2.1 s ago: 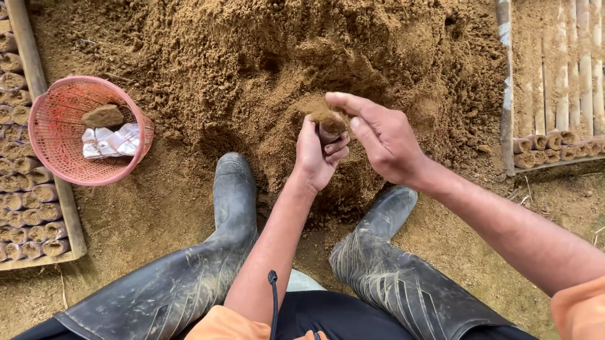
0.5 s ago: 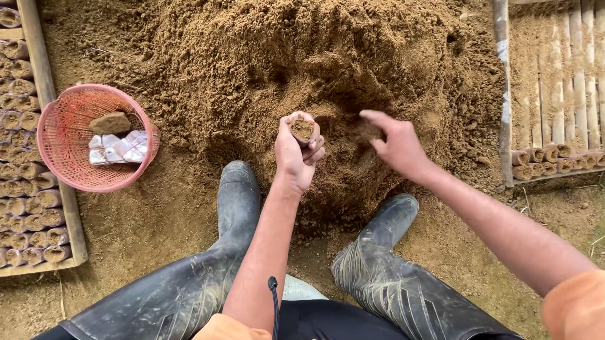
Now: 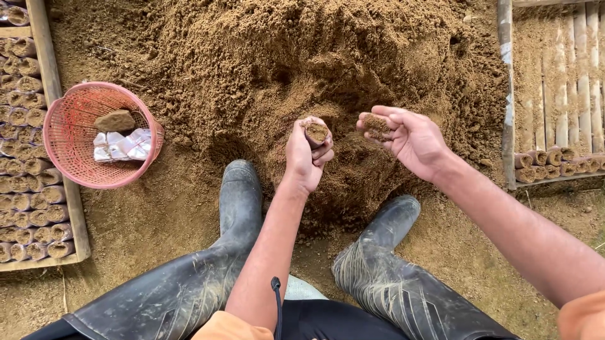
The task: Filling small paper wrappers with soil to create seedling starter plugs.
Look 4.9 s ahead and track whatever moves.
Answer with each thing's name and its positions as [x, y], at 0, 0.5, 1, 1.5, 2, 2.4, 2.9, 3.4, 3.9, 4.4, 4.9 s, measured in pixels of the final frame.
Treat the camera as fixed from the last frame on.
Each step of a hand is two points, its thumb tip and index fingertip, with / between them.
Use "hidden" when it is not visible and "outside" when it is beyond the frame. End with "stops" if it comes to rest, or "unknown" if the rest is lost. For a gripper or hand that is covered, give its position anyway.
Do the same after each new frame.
soil-filled wrapper plug: [316, 134] [338, 140] [333, 142] [287, 128] [304, 130] [332, 138] [332, 139] [313, 135] [314, 133] [334, 139] [332, 141]
left hand: [308, 121]/[322, 127] [328, 122]/[348, 128] [329, 124]/[344, 132] [282, 110]/[296, 118] [298, 113]/[315, 120] [323, 118]/[342, 129] [327, 120]/[343, 128] [306, 117]/[321, 125] [307, 119]/[321, 128] [320, 122]/[339, 126] [329, 125]/[345, 129]
right hand: [390, 119]/[374, 109] [359, 146]/[346, 108] [346, 159]/[326, 132] [372, 145]/[364, 139] [384, 117]/[365, 113] [352, 145]/[337, 107] [337, 165]/[325, 130] [351, 148]/[348, 122] [386, 118]/[373, 110] [343, 158]/[344, 110] [336, 167]/[324, 133]

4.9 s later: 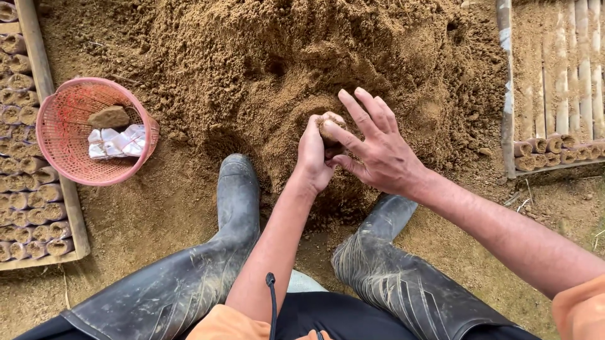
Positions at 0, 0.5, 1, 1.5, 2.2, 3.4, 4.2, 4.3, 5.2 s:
left hand: [326, 116]/[343, 120] [324, 116]/[330, 125] [320, 118]/[333, 124] [320, 119]/[335, 126] [317, 113]/[333, 126] [320, 116]/[339, 123] [319, 113]/[339, 124] [319, 113]/[339, 124] [321, 109]/[335, 118]
right hand: [334, 158]/[321, 124] [334, 152]/[321, 118] [329, 154]/[315, 124] [331, 157]/[314, 131] [333, 157]/[320, 124] [335, 153]/[323, 121] [333, 154]/[319, 124] [335, 152]/[323, 121] [353, 134]/[354, 93]

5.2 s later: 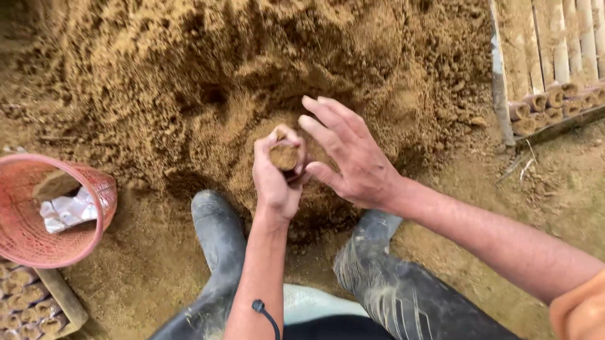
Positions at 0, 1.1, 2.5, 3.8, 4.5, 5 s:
soil-filled wrapper plug: [285, 158] [304, 157] [339, 151] outside [579, 79] [577, 87]
left hand: [274, 136]/[291, 143] [287, 146]/[306, 152] [312, 130]/[337, 138] [226, 108]/[172, 86] [214, 123]/[162, 108] [206, 130]/[161, 104]
right hand: [311, 169]/[302, 119] [331, 168]/[304, 132] [343, 168]/[337, 129] [593, 76]/outside [562, 85]/[566, 75] [582, 86]/[572, 78]

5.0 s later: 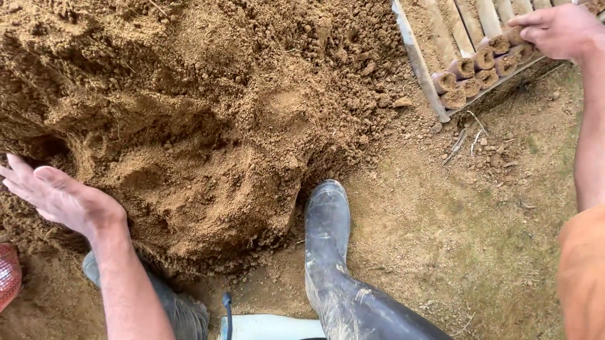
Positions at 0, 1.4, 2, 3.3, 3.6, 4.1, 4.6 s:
small translucent purple-white wrapper: hidden hidden hidden [15, 223] outside [123, 180] [147, 175]
left hand: [43, 182]/[4, 159] [73, 176]/[27, 159] [120, 190]/[139, 166] [17, 224]/[17, 225] outside [136, 183]/[102, 149] [53, 175]/[73, 154]
right hand: [522, 34]/[510, 26] [156, 219]/[159, 167] [152, 165]/[128, 128] [172, 130]/[166, 122] [161, 143]/[153, 128] [130, 192]/[120, 151] [164, 176]/[180, 180]

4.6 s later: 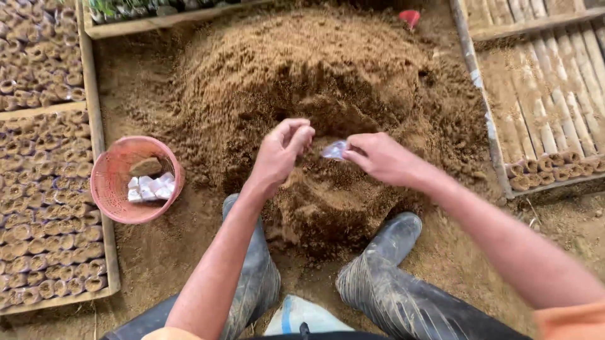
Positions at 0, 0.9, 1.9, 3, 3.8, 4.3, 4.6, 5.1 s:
small translucent purple-white wrapper: [335, 150] [328, 142] [320, 149] [323, 151] [325, 149] [302, 138] [287, 133] [293, 138]
left hand: [309, 129]/[309, 125] [323, 150]/[313, 112] [315, 140]/[295, 112] [318, 143]/[311, 121] [317, 140]/[317, 123] [298, 133]/[281, 102] [280, 124]/[252, 94] [268, 117]/[256, 98]
right hand: [349, 152]/[348, 161] [335, 156]/[336, 155] [336, 150]/[333, 156] [337, 148]/[331, 157] [318, 157]/[316, 143] [324, 189]/[335, 140] [305, 201]/[330, 145] [348, 151]/[328, 140]

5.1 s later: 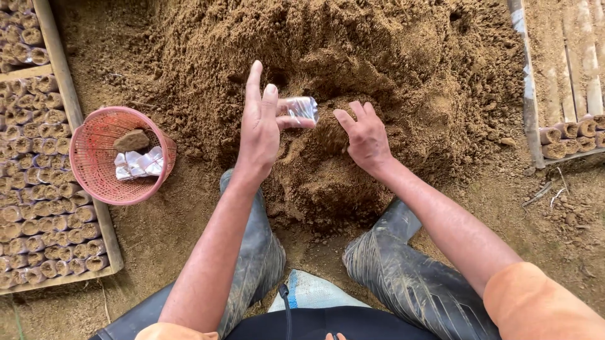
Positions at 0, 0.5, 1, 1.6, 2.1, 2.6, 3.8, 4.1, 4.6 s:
small translucent purple-white wrapper: [302, 111] [321, 121] [323, 126] [327, 133] [328, 133] hidden hidden hidden hidden
left hand: [270, 86]/[254, 61] [336, 149]/[339, 136] [350, 151]/[344, 143] [343, 159]/[331, 154] [338, 163]/[331, 156] [346, 160]/[339, 151] [339, 165]/[335, 153] stops
right hand: [364, 121]/[341, 109] [349, 115]/[349, 107] [346, 135]/[333, 99] [355, 136]/[342, 93] [357, 139]/[345, 127] [351, 159]/[321, 129] [350, 152]/[319, 119] [350, 163]/[349, 115] [349, 161]/[321, 131]

